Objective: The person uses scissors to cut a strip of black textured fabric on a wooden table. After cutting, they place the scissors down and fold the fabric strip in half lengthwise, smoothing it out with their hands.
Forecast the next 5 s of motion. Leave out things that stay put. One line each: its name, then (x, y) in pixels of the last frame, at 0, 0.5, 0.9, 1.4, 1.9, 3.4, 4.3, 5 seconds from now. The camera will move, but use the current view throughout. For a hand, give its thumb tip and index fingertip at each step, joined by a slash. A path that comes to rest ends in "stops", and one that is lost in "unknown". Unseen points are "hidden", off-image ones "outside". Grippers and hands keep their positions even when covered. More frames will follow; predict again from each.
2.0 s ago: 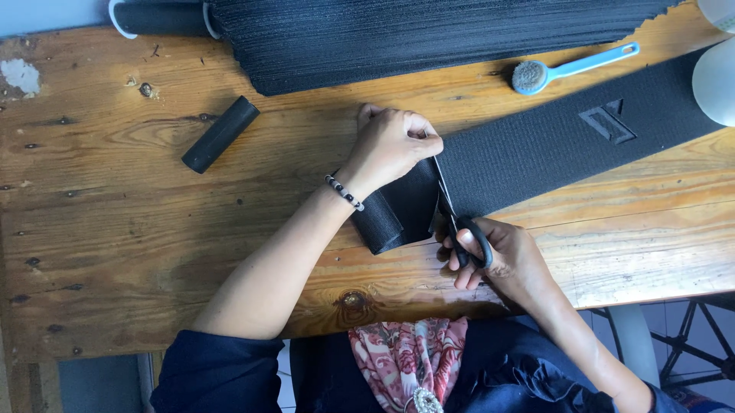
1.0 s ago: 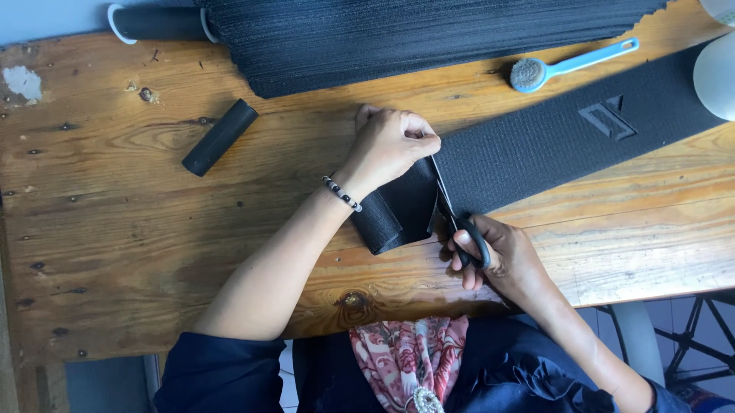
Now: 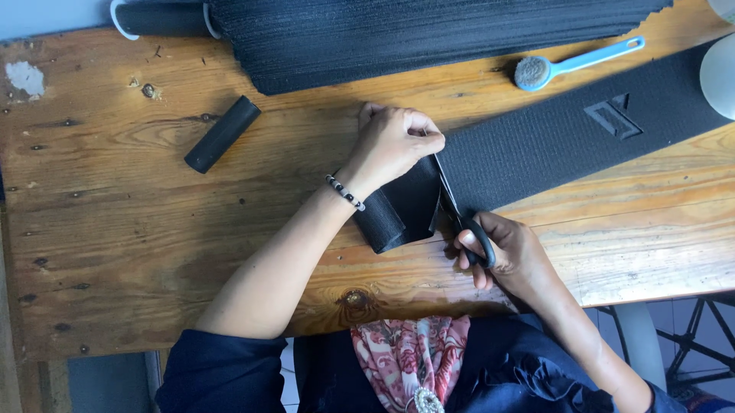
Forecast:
curled black fabric piece: (396, 209) (398, 209) (397, 210) (396, 211) (403, 212) (411, 217) stops
left hand: (447, 139)/(439, 146) (446, 139)/(439, 143) (448, 139)/(442, 141) (449, 140)/(442, 144) (443, 126)/(440, 100) (429, 159)/(427, 159) (430, 158)/(419, 127) (430, 161)/(441, 133)

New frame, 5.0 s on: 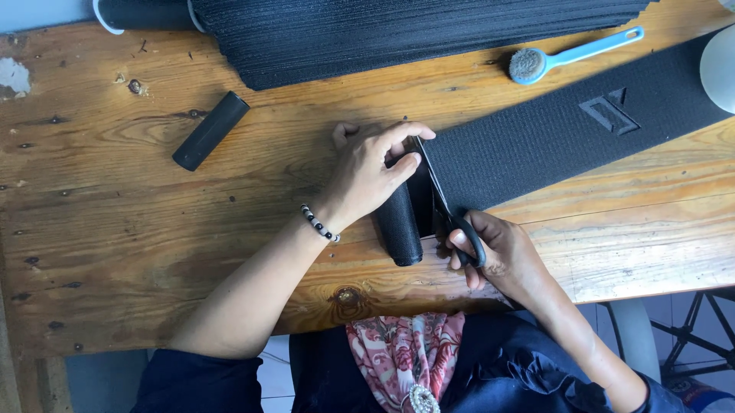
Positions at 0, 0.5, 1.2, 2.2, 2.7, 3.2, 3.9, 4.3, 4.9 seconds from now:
left hand: (421, 158)/(432, 129) (421, 158)/(435, 128) (425, 154)/(418, 157) (421, 160)/(416, 164) (422, 159)/(417, 165) (425, 165)/(419, 171) (424, 164)/(419, 171) (427, 167)/(423, 174) (427, 169)/(424, 176)

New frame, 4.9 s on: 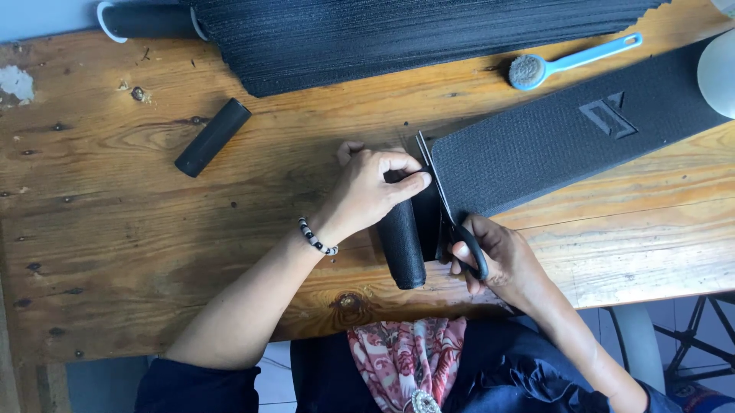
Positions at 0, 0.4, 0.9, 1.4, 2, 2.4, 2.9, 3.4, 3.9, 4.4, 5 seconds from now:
black-handled scissors: (452, 221) (453, 222) (452, 223) (452, 222) (452, 222) (447, 228) (437, 182) (450, 139) (473, 146) (462, 148) (440, 148)
curled black fabric piece: (407, 233) (407, 234) (406, 237) (406, 236) (407, 238) (390, 222) (355, 173) (370, 154) (387, 184) (390, 193) (371, 177)
left hand: (428, 177)/(425, 183) (428, 178)/(425, 184) (432, 181)/(425, 192) (431, 179)/(424, 189) (432, 185)/(428, 191) (418, 168)/(415, 174) (356, 120)/(353, 108) (356, 104)/(358, 97) (381, 125)/(376, 126) (396, 136)/(394, 132) (374, 120)/(373, 117)
right hand: (447, 245)/(459, 258) (448, 247)/(460, 259) (447, 247)/(459, 259) (448, 247)/(463, 259) (447, 248)/(460, 257) (449, 264)/(460, 262) (442, 217)/(450, 204) (439, 160)/(449, 141) (421, 201)/(445, 143) (436, 186)/(454, 143) (426, 183)/(443, 138)

